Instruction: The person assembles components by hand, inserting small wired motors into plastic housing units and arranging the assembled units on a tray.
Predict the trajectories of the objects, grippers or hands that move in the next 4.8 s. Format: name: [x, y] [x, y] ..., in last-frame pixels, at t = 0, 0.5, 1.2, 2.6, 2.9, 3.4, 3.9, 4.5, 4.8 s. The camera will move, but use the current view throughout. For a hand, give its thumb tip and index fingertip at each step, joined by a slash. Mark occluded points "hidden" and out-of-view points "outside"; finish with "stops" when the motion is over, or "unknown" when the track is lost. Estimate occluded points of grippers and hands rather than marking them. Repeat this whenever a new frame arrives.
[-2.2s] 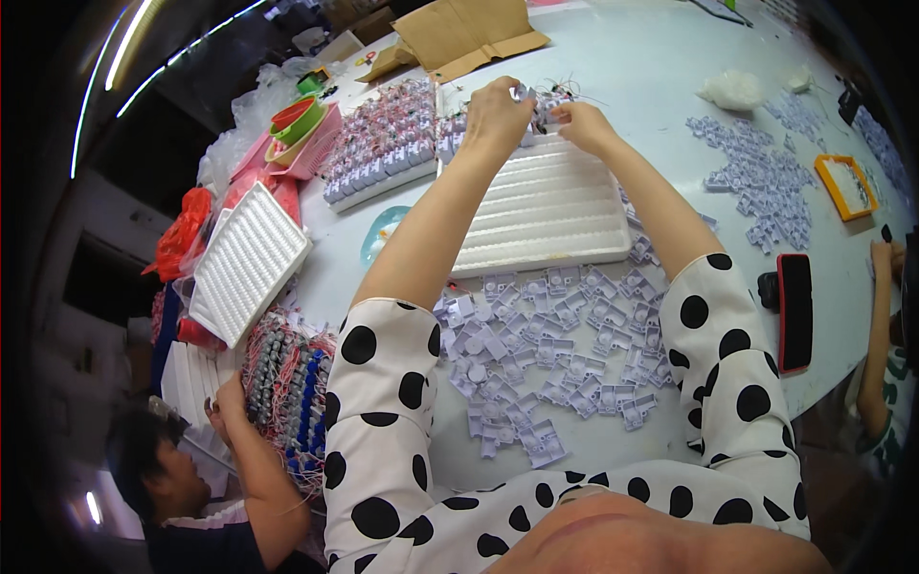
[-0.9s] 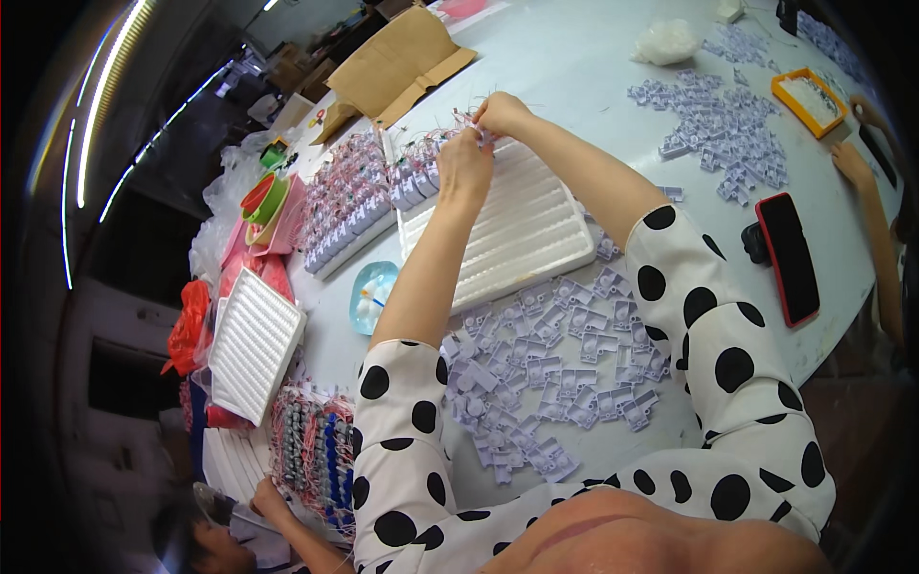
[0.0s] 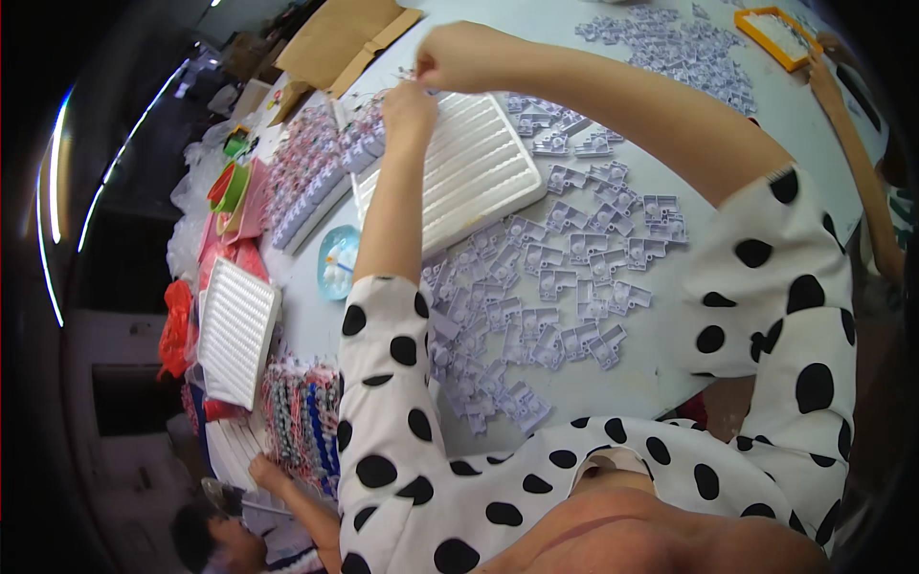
left hand: [434, 94]/[424, 95] [456, 381]/[430, 366] [458, 481]/[448, 468] [399, 491]/[391, 492] [385, 494]/[375, 489] [372, 480]/[371, 478] stops
right hand: [432, 82]/[434, 76] [653, 405]/[651, 392] [583, 466]/[575, 459] [422, 478]/[408, 478] [402, 480]/[390, 480] [394, 489]/[382, 478] [397, 489]/[389, 479] [414, 491]/[405, 480] [402, 491]/[396, 480]

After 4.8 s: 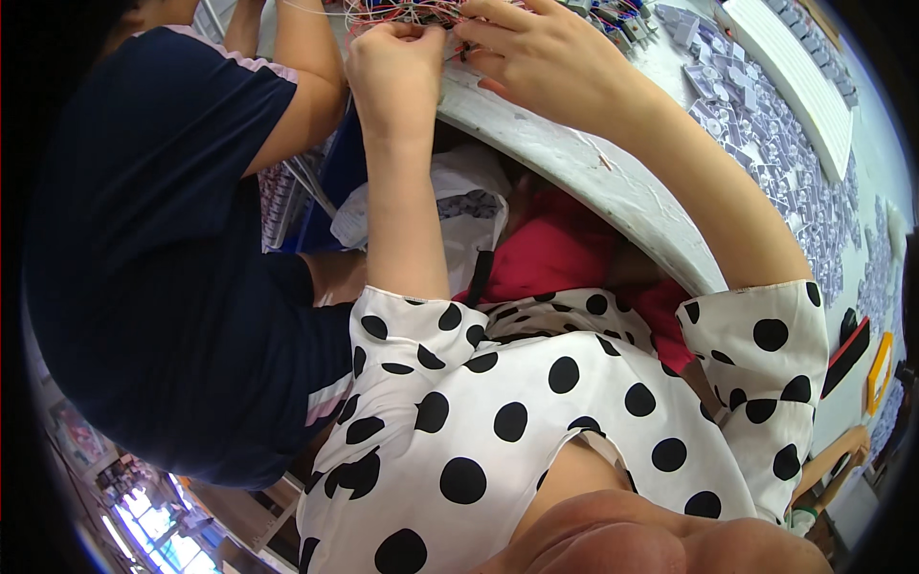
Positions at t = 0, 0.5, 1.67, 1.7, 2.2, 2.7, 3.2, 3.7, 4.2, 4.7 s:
left hand: [431, 28]/[422, 36] [439, 24]/[429, 36] [422, 24]/[420, 34] [422, 23]/[421, 34] [423, 30]/[415, 43] [418, 30]/[410, 36] [413, 27]/[415, 31] [413, 41]/[406, 41] [398, 34]/[393, 30] [408, 46]/[392, 36]
right hand: [491, 76]/[495, 62] [471, 50]/[467, 39] [456, 29]/[449, 14] [455, 26]/[451, 13] [431, 16]/[440, 14] [432, 15]/[438, 10] [440, 9]/[443, 3] [448, 36]/[443, 19] [511, 13]/outside [490, 2]/outside

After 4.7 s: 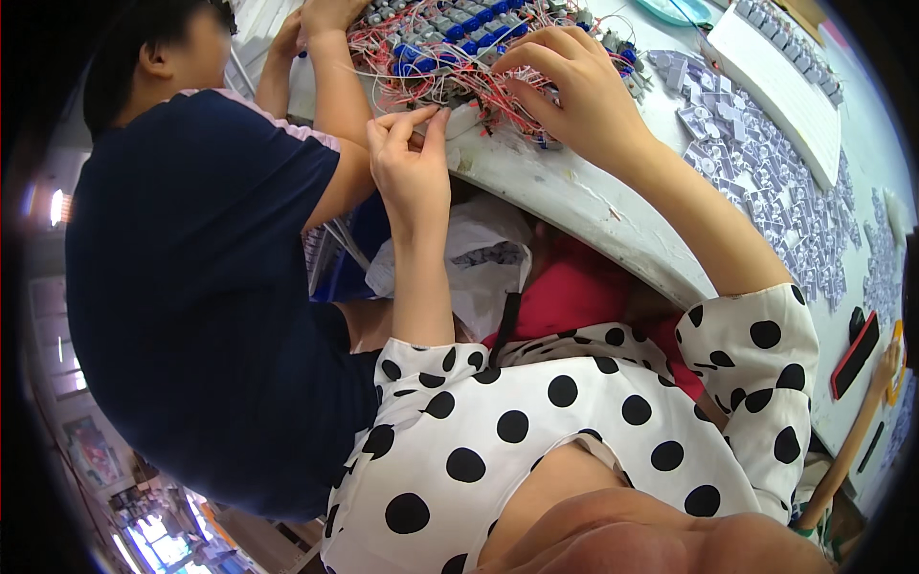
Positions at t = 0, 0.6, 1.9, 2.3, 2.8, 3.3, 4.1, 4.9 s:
blue-capped motor with wires and speaker: hidden hidden [367, 129] [353, 90] [355, 48] [342, 38] hidden [363, 26]
left hand: [445, 117]/[431, 107] [375, 65]/[371, 62] [386, 95]/[377, 92] [362, 52]/[355, 54] [345, 26]/[336, 25] [324, 14]/[317, 20] [312, 28]/[291, 12] [356, 40]/[358, 27]
right hand: [512, 80]/[499, 63] [453, 74]/[456, 40] [481, 99]/[483, 87] [465, 128]/[477, 106] [407, 56]/[421, 49] [381, 38]/[392, 32] outside outside

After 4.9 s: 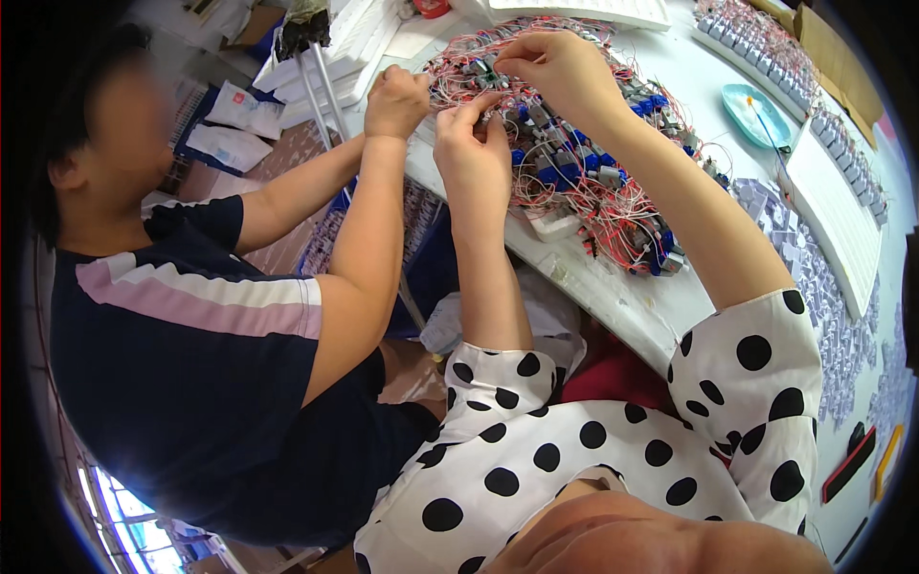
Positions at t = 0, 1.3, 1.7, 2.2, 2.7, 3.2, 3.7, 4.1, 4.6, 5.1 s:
blue-capped motor with wires and speaker: [492, 98] [505, 115] [506, 118] [479, 78] [584, 103] [813, 410] [809, 459] [772, 427] [762, 422] [754, 410]
left hand: [484, 112]/[488, 98] [519, 127]/[506, 111] [513, 129]/[503, 111] [496, 91]/[468, 73] [600, 127]/[572, 87] [804, 426]/[804, 404] [801, 476]/[803, 454] [771, 439]/[774, 419] [745, 424]/[758, 402] [740, 421]/[752, 414]
right hand: [498, 66]/[501, 60] [506, 73]/[500, 66] [499, 72]/[492, 66] [485, 41]/[483, 35] [623, 50]/[628, 12] [830, 399]/[809, 365] [822, 478]/[833, 455] [802, 450]/[809, 435] [771, 446]/[785, 440] [752, 418]/[762, 406]

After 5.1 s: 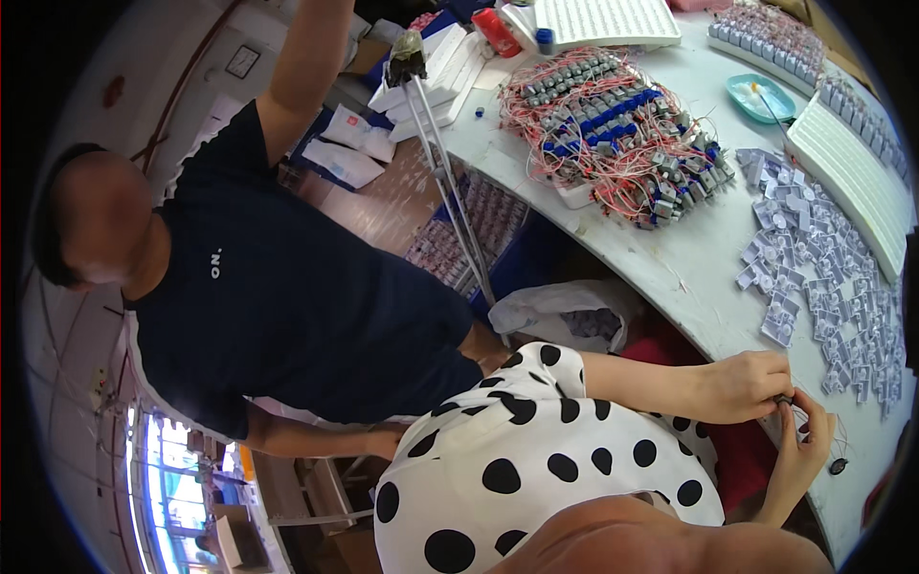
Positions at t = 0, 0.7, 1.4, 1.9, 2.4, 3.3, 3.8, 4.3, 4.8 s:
blue-capped motor with wires and speaker: [787, 397] [811, 393] [812, 393] [810, 393] [802, 387] [797, 411] [796, 370] [796, 368] [794, 376]
blue-capped motor with wires, speaker and red switch: [544, 39] [544, 39] [721, 250] [715, 257] stops
left hand: [769, 410]/[781, 398] [697, 114]/[691, 111] [709, 212]/[710, 198] [671, 255]/[668, 244] [763, 380]/[786, 360] [781, 413]/[789, 405] [779, 375]/[794, 363] [782, 375]/[793, 366] [780, 380]/[794, 371]
right hand: [787, 412]/[798, 396] [810, 401]/[821, 396] [807, 405]/[823, 391] [809, 403]/[818, 391] [802, 401]/[816, 384] [799, 422]/[807, 405] [808, 396]/[814, 394] [803, 383]/[805, 382] [803, 384]/[801, 379]

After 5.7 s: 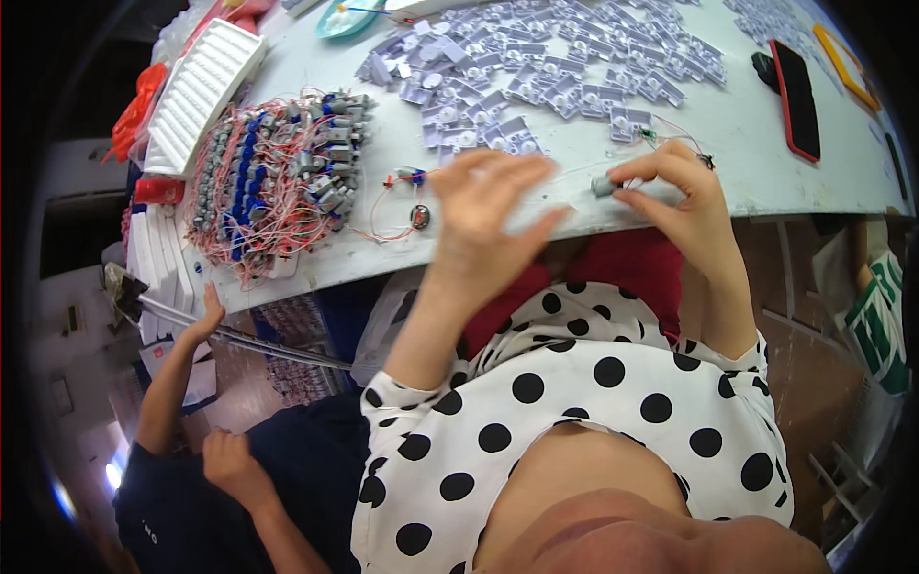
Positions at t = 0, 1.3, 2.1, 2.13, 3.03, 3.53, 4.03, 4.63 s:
blue-capped motor with wires and speaker: [606, 185] [666, 176] [758, 95] [743, 100] [539, 184] stops
lavender plastic housing: [514, 139] [534, 170] [567, 168] [562, 169] [528, 199] stops
left hand: [550, 209]/[551, 170] [549, 198]/[542, 184] [568, 187]/[576, 149] [560, 192]/[564, 147] [537, 221]/[536, 149] [495, 205]/[483, 154] [345, 260]/[332, 254] outside
right hand: [624, 198]/[618, 176] [676, 194]/[686, 178] [758, 118]/[765, 100] [741, 119]/[747, 99] [560, 194]/[554, 181] [647, 196]/[647, 181] [623, 198]/[612, 169] [709, 193]/[719, 166]

